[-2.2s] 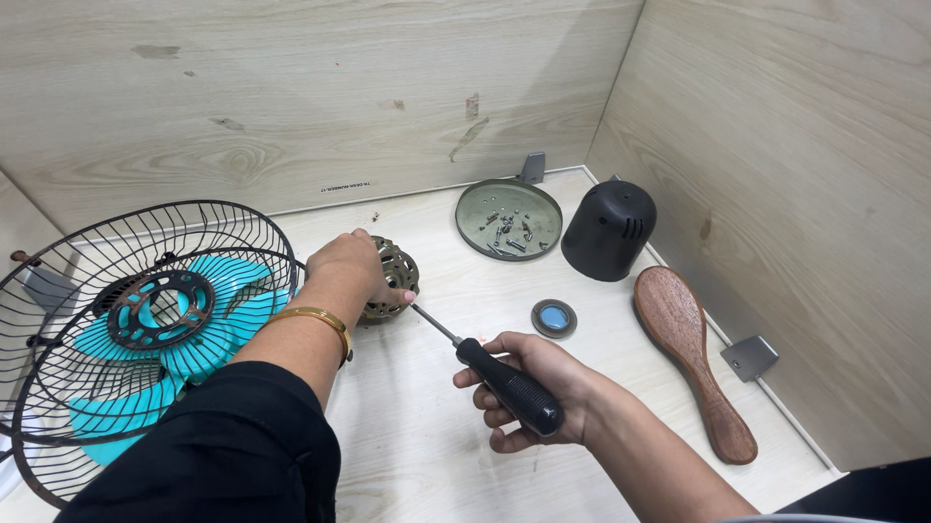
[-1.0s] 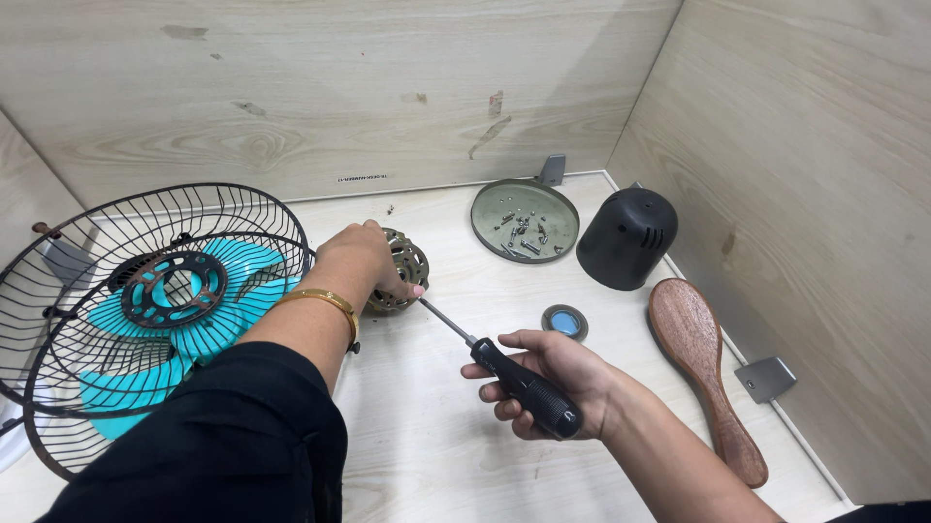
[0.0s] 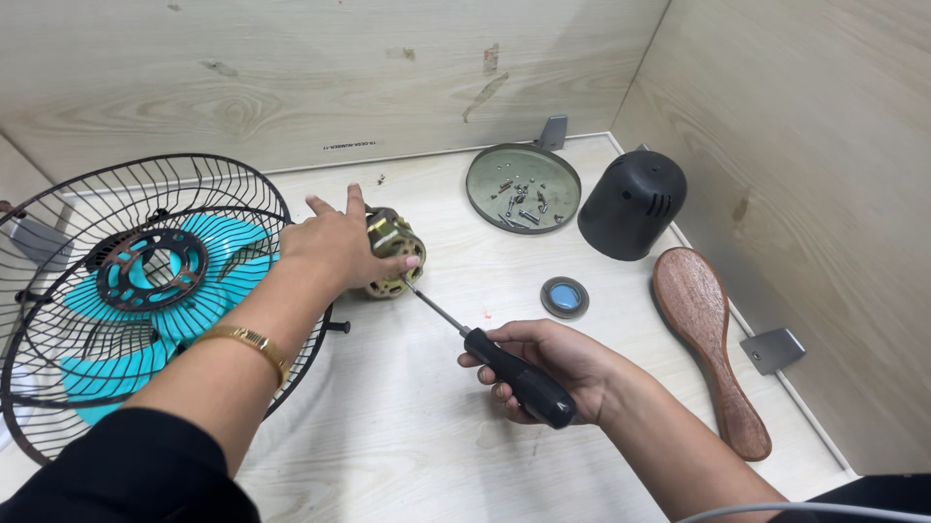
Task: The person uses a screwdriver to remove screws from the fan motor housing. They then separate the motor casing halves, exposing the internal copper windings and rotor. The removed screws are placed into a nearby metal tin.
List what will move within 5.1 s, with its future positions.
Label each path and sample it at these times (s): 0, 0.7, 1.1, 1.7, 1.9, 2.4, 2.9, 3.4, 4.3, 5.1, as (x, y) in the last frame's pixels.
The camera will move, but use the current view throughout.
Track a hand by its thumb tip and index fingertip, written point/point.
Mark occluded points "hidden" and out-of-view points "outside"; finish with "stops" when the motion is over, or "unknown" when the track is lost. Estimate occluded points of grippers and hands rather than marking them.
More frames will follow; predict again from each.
black-handled screwdriver: (489, 353) (489, 369) (505, 325) (492, 301) (492, 301) (492, 301) (510, 298) (502, 333) (487, 352) (488, 351)
metal fan motor: (387, 250) (400, 259) (394, 256) (393, 254) (394, 254) (393, 252) (406, 256) (384, 241) stops
small metal screw: (412, 286) (413, 295) (418, 286) (413, 285) (413, 287) (416, 284) (430, 291) (414, 268) stops
left hand: (415, 270)/(346, 190) (409, 297)/(427, 236) (408, 283)/(411, 224) (402, 286)/(410, 223) (399, 286)/(411, 224) (398, 288)/(414, 225) (430, 274)/(425, 215) (410, 238)/(376, 214) (418, 242)/(377, 204) (421, 240)/(377, 211)
right hand: (488, 333)/(466, 362) (494, 362)/(488, 387) (497, 336)/(508, 329) (411, 284)/(406, 305) (418, 295)/(419, 304) (425, 288)/(436, 293) (506, 308)/(519, 297) (496, 347)/(501, 356) (487, 373)/(490, 388) (489, 371)/(492, 386)

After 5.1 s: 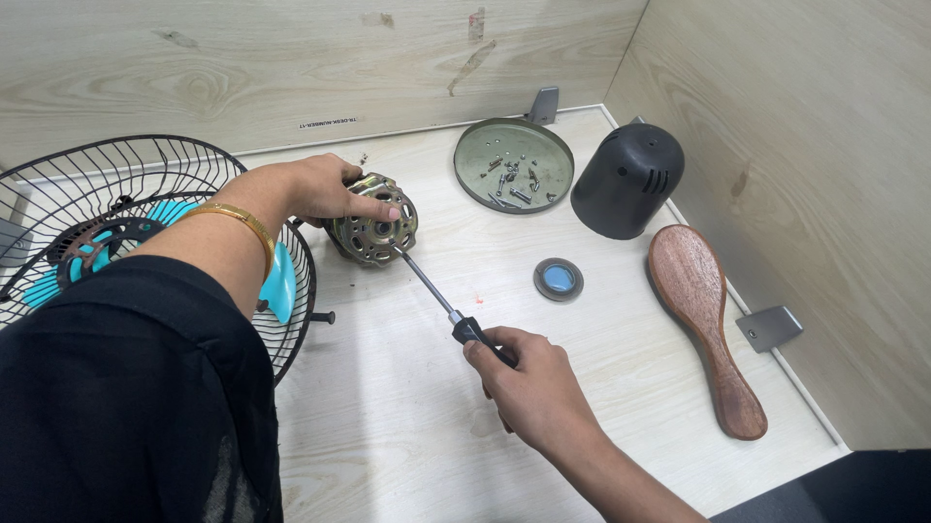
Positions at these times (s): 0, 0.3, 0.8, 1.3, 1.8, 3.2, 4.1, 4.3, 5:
black-handled screwdriver: (471, 334) (469, 335) (473, 324) (482, 308) (480, 305) (485, 295) (486, 291) (491, 295) (492, 286)
right hand: (473, 354)/(476, 369) (470, 357)/(474, 370) (488, 323)/(473, 328) (497, 293)/(482, 318) (493, 307)/(496, 337) (510, 286)/(494, 303) (504, 303)/(489, 282) (512, 281)/(489, 297) (512, 284)/(482, 272)

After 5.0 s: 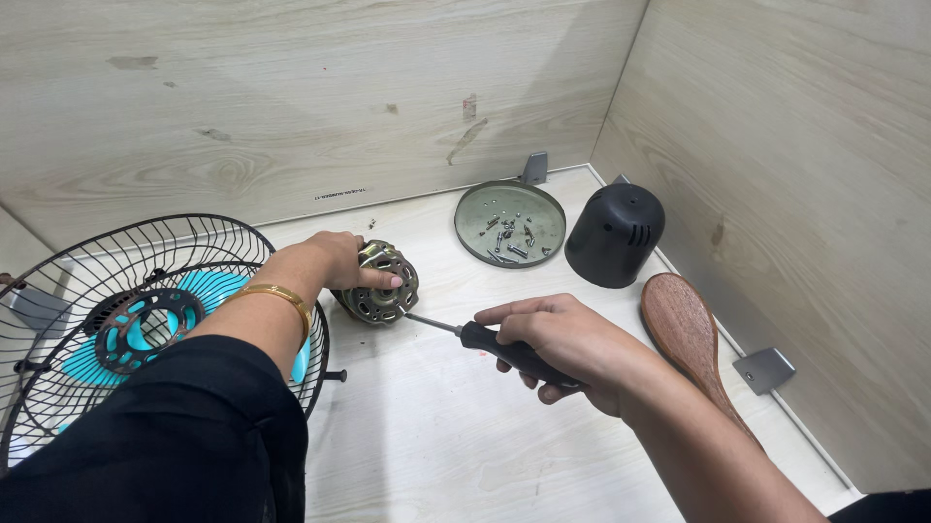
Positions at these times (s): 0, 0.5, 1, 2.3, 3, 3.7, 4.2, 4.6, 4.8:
black-handled screwdriver: (487, 340) (488, 340) (489, 344) (501, 353) (539, 300) (564, 242) (522, 286) (521, 305) (514, 304)
metal fan motor: (374, 282) (371, 282) (372, 279) (369, 279) (381, 293) (381, 293) (381, 293) (416, 274) (416, 279)
small metal screw: (403, 311) (399, 312) (400, 307) (404, 327) (458, 245) hidden hidden hidden hidden
left hand: (405, 288)/(358, 258) (402, 290)/(347, 268) (402, 279)/(354, 261) (400, 282)/(353, 249) (467, 294)/(444, 235) (487, 224)/(483, 224) (416, 215)/(412, 211) (383, 255)/(381, 254) (381, 267)/(378, 262)
right hand: (507, 337)/(479, 328) (508, 352)/(494, 337) (510, 345)/(502, 343) (524, 361)/(516, 369) (568, 311)/(552, 314) (585, 246)/(577, 257) (532, 306)/(531, 299) (523, 331)/(525, 294) (519, 336)/(519, 295)

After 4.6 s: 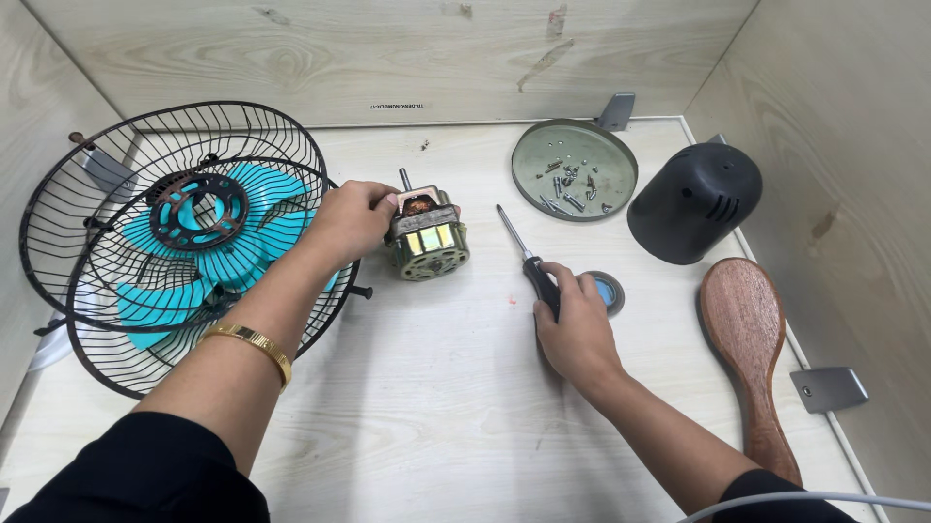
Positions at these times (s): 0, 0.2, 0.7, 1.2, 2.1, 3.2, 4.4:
black-handled screwdriver: (540, 278) (532, 276) (530, 286) (539, 307) (494, 355) (476, 341) (514, 342)
metal fan motor: (426, 232) (425, 240) (427, 268) (423, 281) (411, 279) (409, 278) (402, 273)
left hand: (396, 202)/(395, 199) (392, 216)/(390, 208) (405, 254)/(422, 205) (406, 322)/(457, 245) (440, 304)/(433, 232) (441, 304)/(433, 230) (440, 295)/(421, 228)
right hand: (537, 307)/(546, 266) (532, 311)/(540, 266) (532, 317)/(546, 275) (535, 336)/(551, 318) (504, 372)/(493, 377) (488, 362)/(472, 369) (517, 349)/(497, 364)

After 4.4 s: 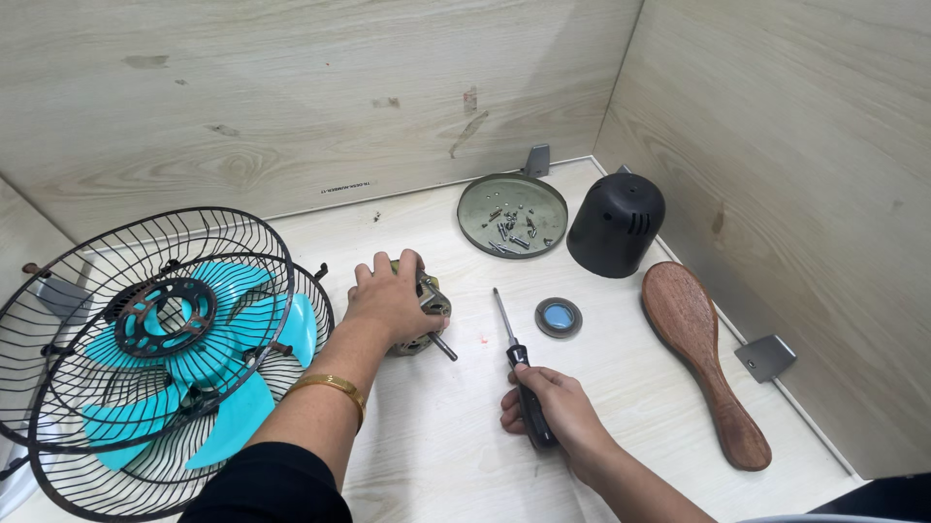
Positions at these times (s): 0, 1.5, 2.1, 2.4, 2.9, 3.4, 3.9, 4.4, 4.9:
black-handled screwdriver: (519, 362) (499, 375) (496, 369) (495, 368) (498, 362) stops
right hand: (524, 367)/(507, 385) (500, 388)/(493, 384) (501, 382)/(486, 400) (502, 379)/(491, 399) (505, 377)/(501, 381) (496, 378)/(495, 384) (501, 377)/(493, 380) (501, 365)/(490, 381) (497, 364)/(500, 368)

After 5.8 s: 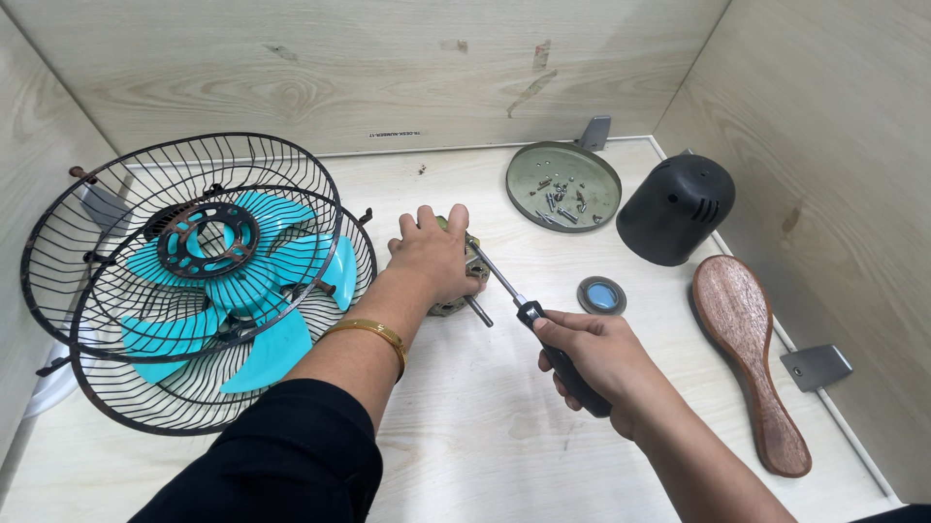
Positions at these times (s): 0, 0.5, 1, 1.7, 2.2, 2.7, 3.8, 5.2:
right hand: (536, 322)/(533, 328) (564, 316)/(543, 319) (559, 322)/(531, 335) (552, 319)/(506, 331) (562, 316)/(526, 328) (556, 317)/(538, 351) (563, 317)/(534, 326) (574, 316)/(553, 336)

